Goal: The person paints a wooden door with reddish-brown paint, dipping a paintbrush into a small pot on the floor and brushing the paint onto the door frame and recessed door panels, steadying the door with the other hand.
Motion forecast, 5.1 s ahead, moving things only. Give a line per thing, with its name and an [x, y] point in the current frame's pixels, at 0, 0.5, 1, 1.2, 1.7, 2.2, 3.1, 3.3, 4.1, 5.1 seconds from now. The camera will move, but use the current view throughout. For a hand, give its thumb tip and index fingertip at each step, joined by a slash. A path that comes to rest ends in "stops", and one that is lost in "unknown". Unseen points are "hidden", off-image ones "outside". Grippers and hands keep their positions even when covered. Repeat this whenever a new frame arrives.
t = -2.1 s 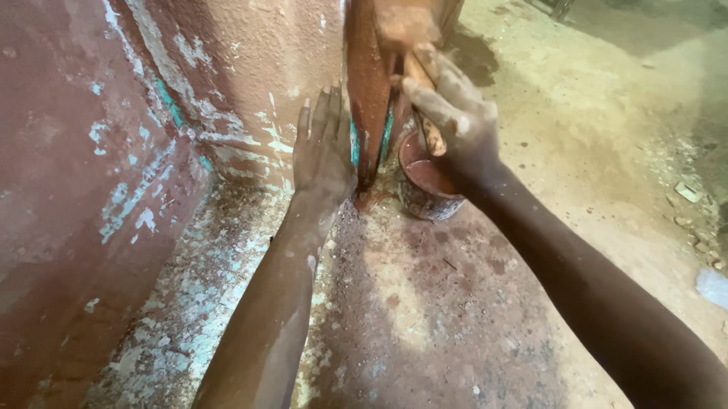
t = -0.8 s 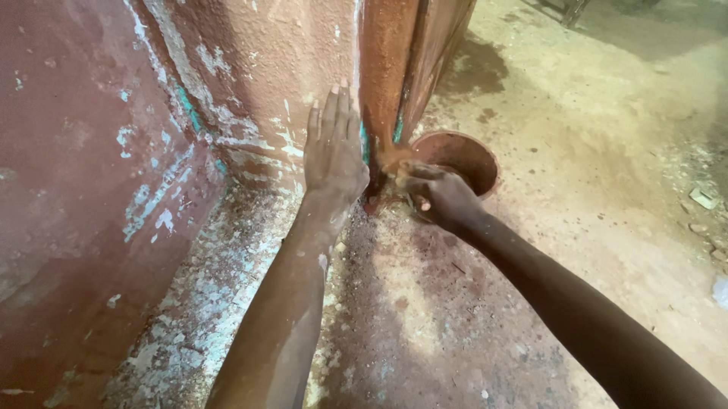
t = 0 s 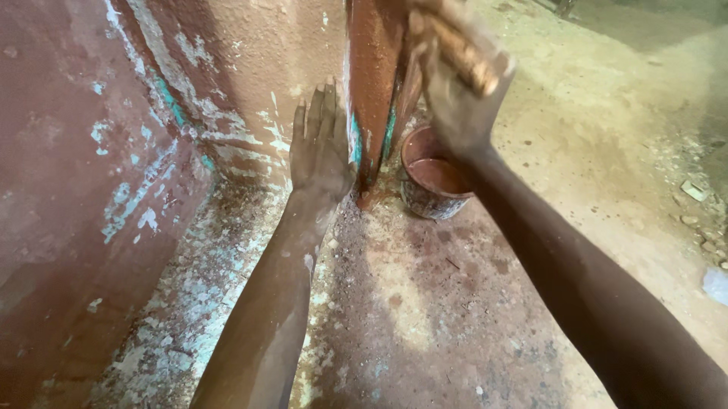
wooden-handled paintbrush: [438, 25] [385, 151] [467, 31] [403, 87] [384, 163] [377, 166] [425, 71] [412, 74] [438, 83] outside
left hand: [358, 160]/[339, 100] [352, 144]/[345, 95] [348, 162]/[345, 108] [346, 167]/[344, 106] [338, 166]/[350, 114] [352, 156]/[346, 102] [411, 96]/[410, 100] [390, 81]/[412, 87] [425, 92]/[424, 117] [427, 75]/outside
right hand: [443, 36]/[442, 15] [390, 149]/[382, 161] [447, 31]/[458, 14] [413, 109]/[405, 86] [392, 172]/[382, 147] [391, 176]/[374, 162] [432, 94]/[429, 71] [419, 102]/[413, 86] [445, 110]/[438, 135] outside/[521, 40]

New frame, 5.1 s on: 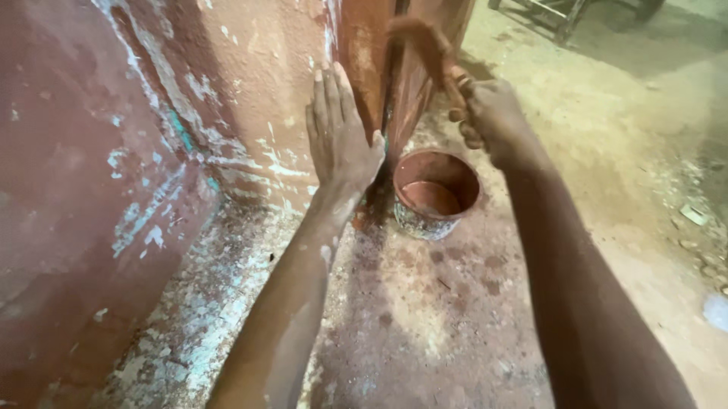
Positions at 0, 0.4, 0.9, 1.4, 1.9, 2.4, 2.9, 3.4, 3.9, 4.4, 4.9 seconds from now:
wooden-handled paintbrush: [444, 66] [419, 68] [370, 163] [383, 44] [377, 171] [374, 70] [373, 140] [364, 158] [373, 49] [367, 166] [365, 115]
left hand: [379, 133]/[333, 70] [352, 154]/[307, 88] [341, 160]/[303, 87] [320, 170]/[305, 100] [323, 172]/[324, 105] [337, 181]/[324, 118] [324, 174]/[321, 119] [325, 174]/[324, 118] [337, 174]/[326, 122] [333, 179]/[328, 131] [337, 187]/[331, 129]
right hand: [458, 78]/[451, 107] [424, 75]/[403, 102] [379, 168]/[374, 181] [373, 59]/[384, 75] [379, 183]/[383, 189] [357, 82]/[358, 107] [371, 167]/[382, 171] [366, 170]/[369, 182] [357, 62]/[387, 54] [373, 183]/[373, 188] [372, 99]/[357, 121]

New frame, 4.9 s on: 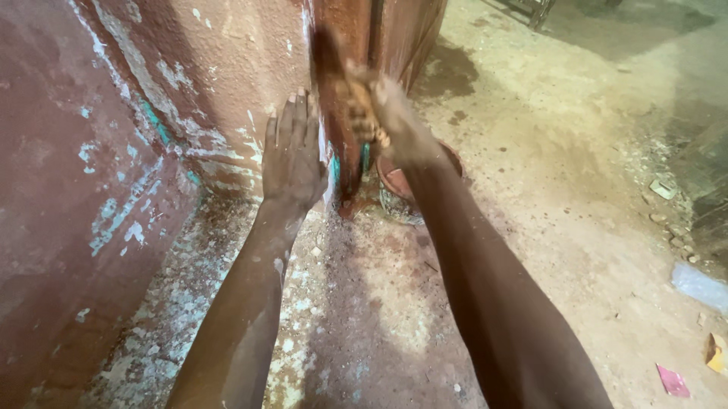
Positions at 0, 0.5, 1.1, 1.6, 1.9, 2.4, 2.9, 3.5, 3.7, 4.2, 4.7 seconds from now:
wooden-handled paintbrush: [347, 89] [355, 142] [345, 100] [369, 112] [388, 92] [406, 96] [349, 89] [361, 151] [358, 118] [369, 49] [353, 169]
left hand: [321, 166]/[312, 106] [321, 163]/[309, 112] [320, 168]/[310, 111] [315, 159]/[305, 111] [324, 161]/[309, 115] [323, 174]/[302, 112] [316, 175]/[283, 111] [315, 168]/[288, 107] [315, 157]/[295, 107] [322, 160]/[307, 105] [325, 160]/[313, 108]
right hand: [354, 71]/[339, 96] [366, 137]/[357, 149] [349, 83]/[344, 94] [382, 114]/[375, 141] [403, 101]/[399, 121] [414, 101]/[398, 121] [353, 92]/[336, 120] [368, 166]/[373, 177] [363, 131]/[352, 138] [367, 63]/[363, 77] [358, 171]/[360, 185]

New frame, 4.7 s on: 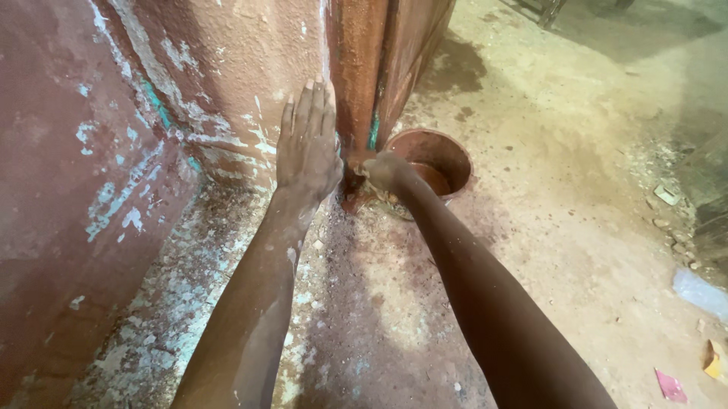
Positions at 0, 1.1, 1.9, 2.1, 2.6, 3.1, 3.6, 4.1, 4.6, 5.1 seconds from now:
wooden-handled paintbrush: [362, 162] [368, 96] [406, 27] [399, 45] [382, 153] [381, 90] [409, 151] [416, 103] [403, 124] [395, 145]
left hand: [334, 152]/[324, 96] [342, 160]/[326, 94] [341, 158]/[332, 100] [343, 163]/[328, 101] [337, 151]/[331, 99] [335, 162]/[326, 103] [335, 154]/[330, 97] [339, 159]/[344, 98] [328, 159]/[341, 104] [337, 162]/[342, 98]
right hand: [367, 165]/[368, 180] [371, 120]/[373, 132] [393, 23]/[397, 60] [396, 61]/[392, 83] [384, 172]/[391, 180] [389, 91]/[378, 104] [411, 160]/[407, 177] [419, 116]/[408, 125] [413, 139]/[403, 139] [405, 162]/[403, 164]

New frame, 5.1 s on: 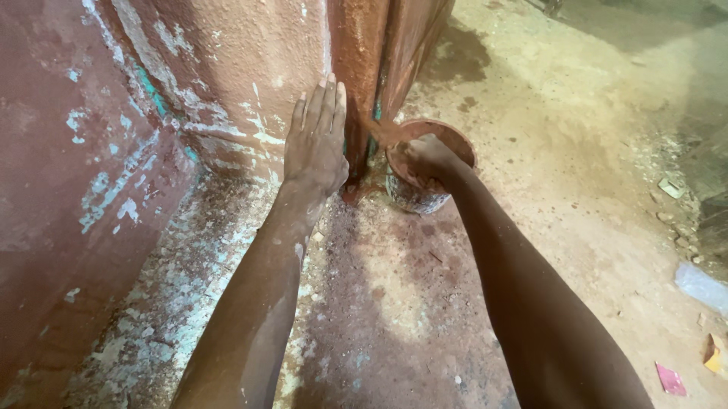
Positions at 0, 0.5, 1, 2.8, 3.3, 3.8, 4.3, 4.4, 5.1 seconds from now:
wooden-handled paintbrush: [392, 136] [429, 81] [385, 144] hidden [374, 129] [381, 51] [400, 63] [382, 99] [408, 77]
left hand: [333, 154]/[337, 86] [328, 149]/[337, 91] [332, 153]/[339, 90] [329, 126]/[318, 63] [334, 125]/[326, 68] [336, 138]/[323, 71] [336, 131]/[328, 66] [340, 128]/[333, 66] [331, 133]/[333, 77]
right hand: [403, 154]/[401, 155] [430, 105]/[415, 102] [386, 160]/[396, 166] outside [384, 151]/[398, 148] [389, 75]/[410, 72] [401, 78]/[408, 58] [401, 131]/[405, 141] [421, 106]/[415, 115]

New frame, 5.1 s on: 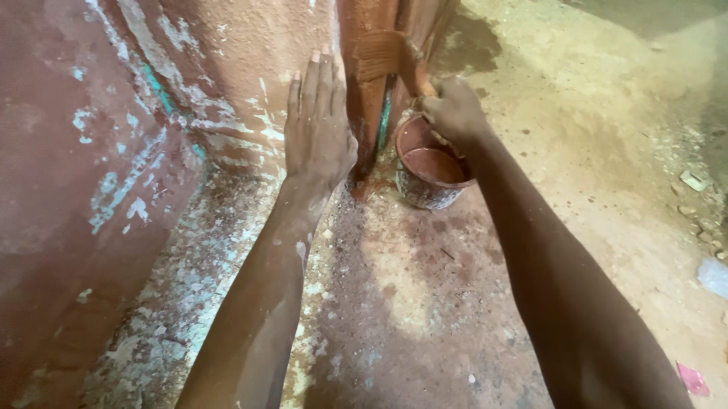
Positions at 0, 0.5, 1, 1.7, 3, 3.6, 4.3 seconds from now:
wooden-handled paintbrush: [414, 70] [456, 88] [389, 48] [392, 136] [373, 147] [378, 134] [384, 119]
left hand: [332, 132]/[333, 71] [319, 128]/[325, 70] [332, 137]/[320, 73] [325, 127]/[326, 61] [336, 132]/[328, 72] [330, 130]/[327, 71] [356, 126]/[348, 63]
right hand: [428, 102]/[421, 111] [453, 104]/[449, 114] [377, 89]/[374, 109] [388, 132]/[404, 159] [365, 144]/[358, 133] unknown

